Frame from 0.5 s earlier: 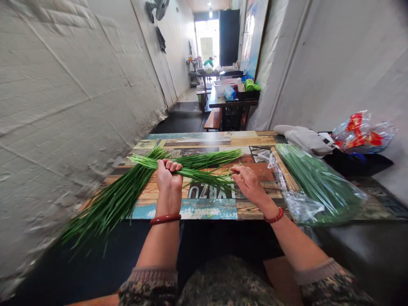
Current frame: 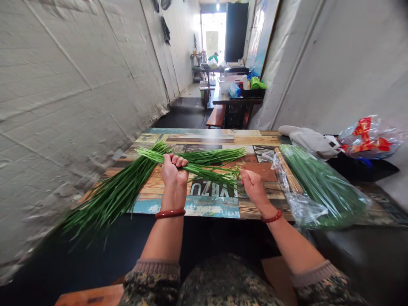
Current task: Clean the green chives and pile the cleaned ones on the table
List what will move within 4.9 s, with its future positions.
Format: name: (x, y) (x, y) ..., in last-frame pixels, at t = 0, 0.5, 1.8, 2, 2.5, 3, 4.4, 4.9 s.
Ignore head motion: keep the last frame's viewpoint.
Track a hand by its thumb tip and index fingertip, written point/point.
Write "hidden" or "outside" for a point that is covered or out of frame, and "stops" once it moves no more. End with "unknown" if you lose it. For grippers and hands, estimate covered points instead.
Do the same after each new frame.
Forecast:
bunch of green chives: (186, 167) (185, 168) (160, 143) (134, 166) (123, 177) hidden hidden hidden
left hand: (165, 152)/(170, 157) (163, 153)/(167, 157) (167, 136)/(166, 140) (160, 150)/(158, 149) (157, 161)/(145, 153) (224, 155)/(224, 153) (228, 157)/(228, 159) (223, 159)/(222, 163)
right hand: (244, 171)/(244, 184) (219, 196)/(221, 167) (234, 173)/(231, 168) (232, 168)/(228, 164) (231, 155)/(229, 152) (254, 143)/(246, 149) (239, 149)/(238, 153) (243, 148)/(243, 151)

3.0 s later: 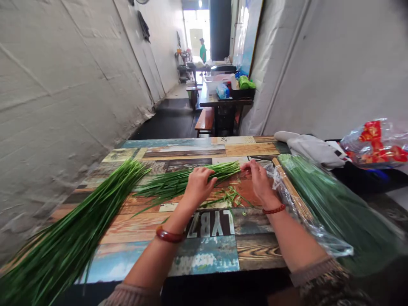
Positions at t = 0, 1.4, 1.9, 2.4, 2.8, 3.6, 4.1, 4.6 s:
bunch of green chives: hidden (190, 188) (188, 189) (171, 180) (181, 187) (189, 182) (191, 185) (191, 186)
left hand: (215, 178)/(215, 175) (220, 183)/(221, 184) (214, 183)/(213, 188) (190, 166)/(192, 166) (204, 173)/(205, 173) (214, 176)/(218, 173) (217, 181)/(218, 183) (220, 183)/(220, 183)
right hand: (251, 162)/(242, 169) (234, 172)/(233, 176) (239, 169)/(238, 171) (244, 166)/(241, 165) (239, 171)/(235, 163) (235, 171)/(233, 174) (236, 171)/(231, 171) (229, 178)/(228, 169)

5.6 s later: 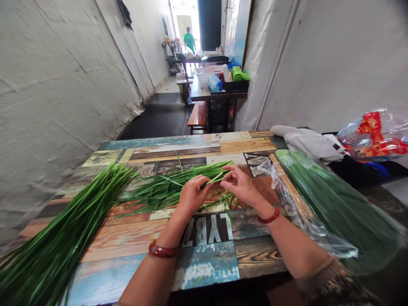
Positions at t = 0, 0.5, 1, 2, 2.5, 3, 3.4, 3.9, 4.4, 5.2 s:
left hand: (212, 184)/(211, 188) (209, 182)/(209, 185) (209, 182)/(207, 189) (207, 178)/(209, 179) (209, 182)/(213, 178) (207, 183)/(211, 181) (213, 182)/(213, 186) (211, 182)/(208, 189) (210, 181)/(208, 189) (203, 176)/(206, 178)
right hand: (221, 183)/(222, 170) (233, 177)/(230, 166) (230, 182)/(231, 187) (236, 176)/(233, 173) (227, 180)/(225, 182) (228, 179)/(225, 176) (224, 176)/(224, 177) (227, 176)/(227, 175) (235, 169)/(234, 177) (238, 169)/(232, 159)

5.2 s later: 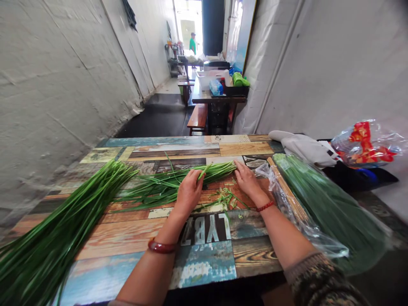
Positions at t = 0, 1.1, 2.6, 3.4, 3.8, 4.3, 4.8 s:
bunch of green chives: (178, 185) (183, 187) (178, 186) (181, 186) (177, 182) (164, 182) (172, 183)
left hand: (204, 175)/(206, 177) (217, 188)/(221, 181) (212, 181)/(211, 184) (209, 188)/(216, 181) (199, 179)/(206, 175) (182, 175)/(186, 163) (201, 178)/(204, 174)
right hand: (237, 171)/(232, 161) (229, 178)/(227, 178) (219, 184)/(221, 165) (229, 175)/(229, 179) (227, 178)/(228, 182) (219, 190)/(220, 192) (234, 173)/(228, 166)

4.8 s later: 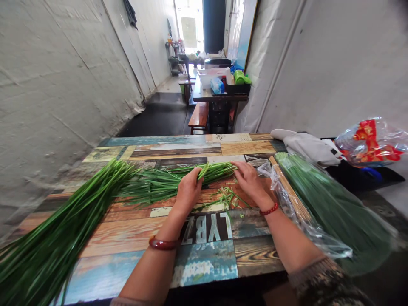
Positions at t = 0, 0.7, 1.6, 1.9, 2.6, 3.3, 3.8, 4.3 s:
bunch of green chives: (173, 182) (179, 183) (185, 182) (184, 183) (181, 180) (174, 182) (175, 184) (180, 183)
left hand: (202, 177)/(205, 173) (208, 184)/(218, 172) (216, 183)/(215, 188) (218, 182)/(215, 189) (205, 182)/(210, 178) (201, 179)/(205, 178) (211, 182)/(215, 180) (210, 184)/(214, 183)
right hand: (235, 172)/(229, 165) (228, 177)/(225, 164) (237, 168)/(234, 163) (228, 178)/(226, 169) (231, 178)/(227, 176) (240, 175)/(235, 166) (231, 175)/(229, 169) (238, 169)/(233, 165)

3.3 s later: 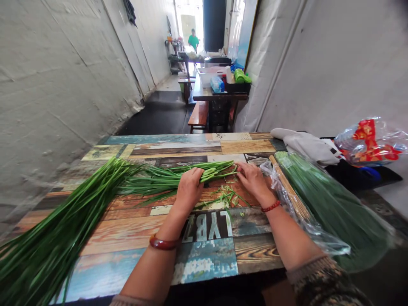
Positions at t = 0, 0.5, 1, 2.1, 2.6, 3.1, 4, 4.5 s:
bunch of green chives: (173, 180) (174, 182) (180, 181) (178, 188) (142, 164) (154, 174) (85, 201) (0, 234)
left hand: (200, 178)/(205, 176) (211, 180)/(215, 179) (210, 183)/(214, 181) (216, 188)/(216, 188) (132, 137)/(141, 139) (145, 146)/(163, 147) (23, 159)/(49, 171) outside/(3, 183)
right hand: (240, 174)/(234, 165) (231, 173)/(228, 167) (238, 167)/(233, 163) (225, 180)/(224, 169) (226, 180)/(225, 165) (173, 206)/(178, 165) (173, 232)/(183, 230) (230, 199)/(230, 196)

